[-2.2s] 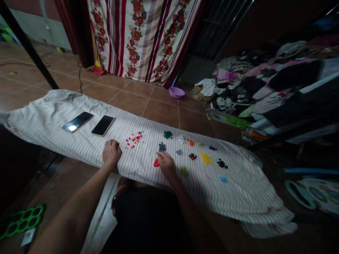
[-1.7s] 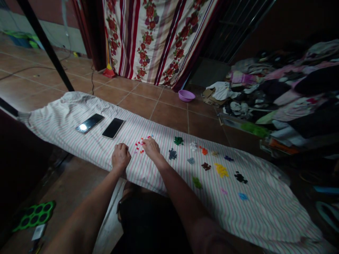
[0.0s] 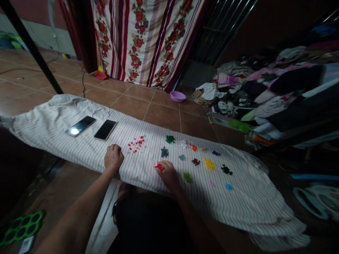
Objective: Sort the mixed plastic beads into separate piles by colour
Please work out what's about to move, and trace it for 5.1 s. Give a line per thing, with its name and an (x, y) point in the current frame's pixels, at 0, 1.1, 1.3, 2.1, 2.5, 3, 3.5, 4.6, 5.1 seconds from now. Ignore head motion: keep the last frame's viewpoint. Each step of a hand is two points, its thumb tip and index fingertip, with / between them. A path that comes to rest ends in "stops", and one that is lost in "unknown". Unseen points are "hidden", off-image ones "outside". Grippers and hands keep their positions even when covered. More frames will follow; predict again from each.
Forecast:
red bead: hidden (157, 146) (163, 159) (158, 157) hidden hidden hidden hidden hidden
red bead: hidden hidden hidden hidden hidden (139, 142) (140, 142) (164, 168) hidden
right hand: (158, 168)/(156, 165) (159, 149)/(155, 146) (168, 163)/(162, 160) (163, 160)/(158, 159) (164, 162)/(159, 160) (142, 144)/(138, 143) (142, 144)/(139, 142) (167, 169)/(163, 167) (152, 151)/(148, 150)

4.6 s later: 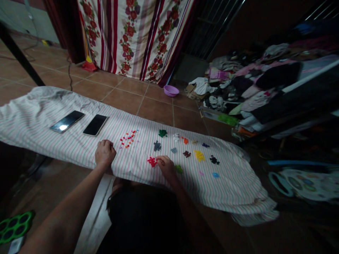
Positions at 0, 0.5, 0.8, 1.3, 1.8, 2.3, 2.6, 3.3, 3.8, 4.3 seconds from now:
red bead: hidden hidden hidden (131, 136) (154, 150) (155, 159) hidden hidden hidden hidden
red bead: hidden hidden hidden hidden hidden hidden hidden (137, 132) (157, 159) hidden
right hand: (160, 161)/(156, 160) (145, 145)/(141, 144) (134, 138)/(131, 138) (132, 137)/(130, 137) (155, 152)/(153, 151) (158, 159)/(154, 158) (147, 144)/(143, 143) (138, 135)/(137, 135) (159, 161)/(155, 158) (157, 152)/(153, 149)

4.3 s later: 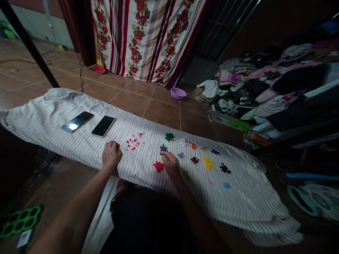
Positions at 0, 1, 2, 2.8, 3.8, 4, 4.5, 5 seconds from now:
red bead: hidden hidden hidden hidden hidden hidden (133, 137) (169, 161)
right hand: (163, 156)/(159, 153) (147, 133)/(146, 132) (152, 151)/(148, 149) (148, 138)/(146, 137) (141, 146)/(138, 146) (135, 140)/(133, 142) (136, 141)/(134, 141) (171, 165)/(167, 162)

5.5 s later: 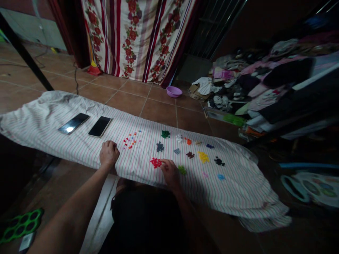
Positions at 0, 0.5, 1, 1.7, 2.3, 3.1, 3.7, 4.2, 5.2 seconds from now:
red bead: hidden hidden hidden (123, 140) (161, 165) hidden hidden hidden hidden
orange bead: hidden hidden hidden hidden hidden (133, 140) (190, 149) (190, 140) hidden
right hand: (164, 165)/(160, 161) (165, 164)/(160, 158) (159, 159)/(155, 157) (128, 141)/(125, 141) (163, 167)/(160, 164) (135, 142)/(133, 142) (192, 151)/(189, 149) (192, 142)/(187, 140) (184, 134)/(181, 133)

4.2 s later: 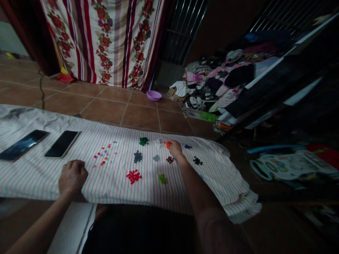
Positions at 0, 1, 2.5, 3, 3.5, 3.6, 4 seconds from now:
right hand: (171, 145)/(167, 143) (161, 138)/(158, 138) (171, 141)/(167, 140) (171, 141)/(167, 140) (115, 141)/(112, 141) stops

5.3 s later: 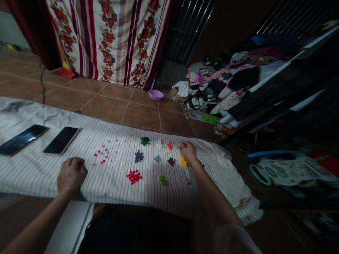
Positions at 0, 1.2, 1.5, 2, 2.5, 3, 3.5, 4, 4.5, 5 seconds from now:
light blue bead: hidden (103, 146) (110, 153) (204, 179) hidden hidden hidden hidden hidden hidden
pink bead: hidden hidden hidden hidden hidden hidden (115, 150) (173, 169) (179, 178) (182, 181)
right hand: (184, 146)/(181, 143) (107, 148)/(104, 147) (116, 157)/(110, 155) (207, 183)/(202, 177) (208, 186)/(203, 177) (156, 161)/(153, 159) (117, 151)/(113, 152) (175, 173)/(172, 170) (182, 182)/(178, 179) (183, 181)/(181, 178)

